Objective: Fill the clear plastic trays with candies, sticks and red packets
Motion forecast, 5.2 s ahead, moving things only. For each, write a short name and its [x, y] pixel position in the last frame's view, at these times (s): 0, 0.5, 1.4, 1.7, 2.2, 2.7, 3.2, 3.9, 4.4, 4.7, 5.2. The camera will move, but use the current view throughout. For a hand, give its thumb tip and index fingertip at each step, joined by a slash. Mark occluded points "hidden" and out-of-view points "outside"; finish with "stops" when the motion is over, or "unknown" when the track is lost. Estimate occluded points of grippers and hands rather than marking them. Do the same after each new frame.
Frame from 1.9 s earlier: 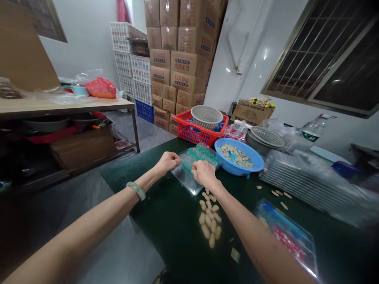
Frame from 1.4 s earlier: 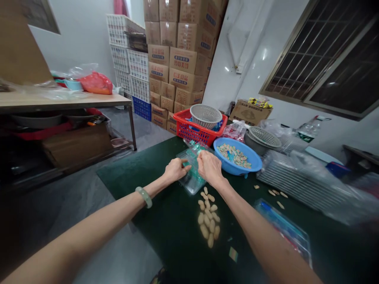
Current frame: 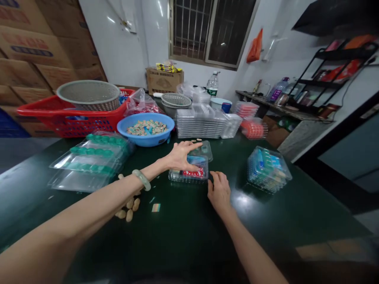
clear tray lid with green pieces: [195, 152] [190, 166] [193, 151] [222, 158] [264, 183] [273, 158] [271, 165] [272, 152] [274, 159] stops
filled tray with red packet: [189, 168] [189, 168] [194, 153] [224, 160] [268, 186] [273, 162] [274, 169] [272, 156] [274, 162] stops
left hand: [199, 171]/[203, 145] [194, 185]/[203, 158] [195, 165]/[203, 143] [219, 172]/[238, 148] [257, 196]/[294, 169] [266, 142]/[261, 149] [273, 155]/[267, 153] unknown
right hand: [211, 180]/[210, 173] [214, 183]/[210, 175] [211, 179]/[206, 170] [251, 172]/[241, 167] [295, 190]/[292, 184] [299, 175]/[300, 174] [310, 147]/[300, 146] [293, 166]/[288, 165] [261, 184]/[260, 177] [185, 198]/[182, 193] [110, 169]/[111, 168]

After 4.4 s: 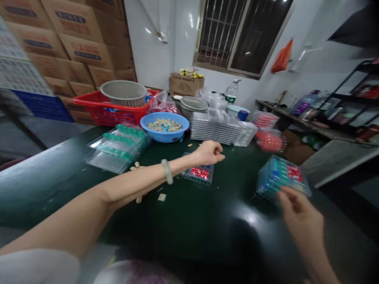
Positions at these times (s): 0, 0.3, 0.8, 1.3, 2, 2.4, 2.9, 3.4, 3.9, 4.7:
clear tray lid with green pieces: [111, 155] [111, 155] [111, 155] [99, 156] [92, 149] [137, 150] [184, 147] [203, 167] [201, 167] [205, 160]
left hand: [225, 158]/[223, 155] [117, 130]/[117, 129] [91, 143]/[90, 146] [85, 137]/[83, 143] [53, 149]/[97, 136] [121, 134]/[152, 136] [176, 130]/[194, 138] [205, 182]/[214, 160] [201, 185]/[212, 164] [202, 178]/[214, 157]
right hand: [269, 195]/[269, 189] [189, 192]/[187, 188] [129, 155]/[130, 155] [111, 154]/[113, 156] [115, 177]/[119, 171] [202, 179]/[200, 180] [207, 183]/[203, 182] [226, 179]/[224, 171] [224, 180]/[223, 172] [224, 172]/[218, 170]

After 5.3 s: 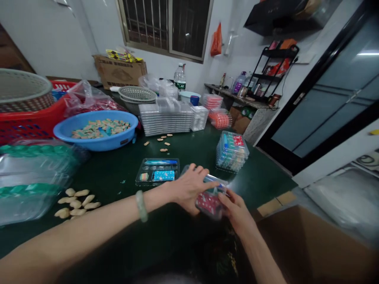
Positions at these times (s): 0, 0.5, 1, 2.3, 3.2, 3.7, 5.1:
clear tray lid with green pieces: [204, 192] [226, 199] hidden hidden [220, 191] [220, 191] hidden
filled tray with red packet: [204, 196] [226, 202] hidden hidden [220, 195] [220, 195] hidden
clear tray lid with green pieces: [24, 196] [24, 196] [22, 203] [6, 215] [110, 163] [160, 171] [224, 184]
filled tray with blue packet: [158, 172] [158, 172] [158, 172] [158, 172] [158, 172] [158, 172] [228, 188]
left hand: [198, 213]/[220, 184] [222, 212]/[231, 186] outside outside [71, 150]/[113, 140] [165, 185]/[174, 161] [216, 199]/[232, 165]

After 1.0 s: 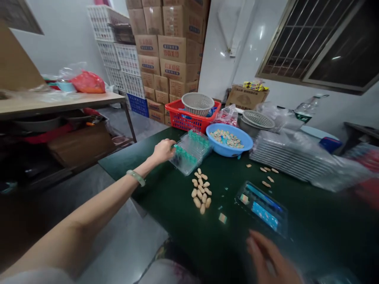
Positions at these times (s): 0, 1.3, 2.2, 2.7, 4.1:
clear tray lid with green pieces: [186, 156] [182, 158] [242, 167] [261, 197] outside
filled tray with blue packet: [262, 208] [262, 208] [262, 208] [262, 208] outside
left hand: [176, 148]/[178, 146] [173, 147]/[170, 148] [250, 152]/[258, 152] [272, 222]/[290, 203] outside
right hand: [254, 240]/[251, 232] [198, 158]/[199, 156] [259, 222]/[254, 220] [272, 263]/[267, 258] outside

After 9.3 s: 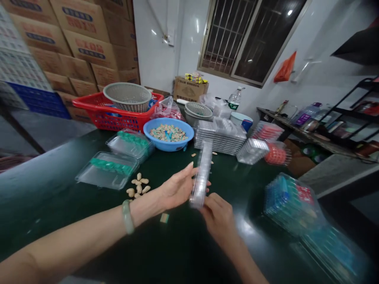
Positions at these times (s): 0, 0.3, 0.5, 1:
empty clear plastic tray: [202, 174] [198, 186] [186, 193] [212, 213]
left hand: [189, 160]/[207, 171] [195, 201]/[194, 193] [180, 195]/[184, 189] [189, 215]/[200, 218]
right hand: [202, 204]/[200, 207] [180, 216]/[179, 214] [188, 232]/[187, 214] [225, 232]/[228, 253]

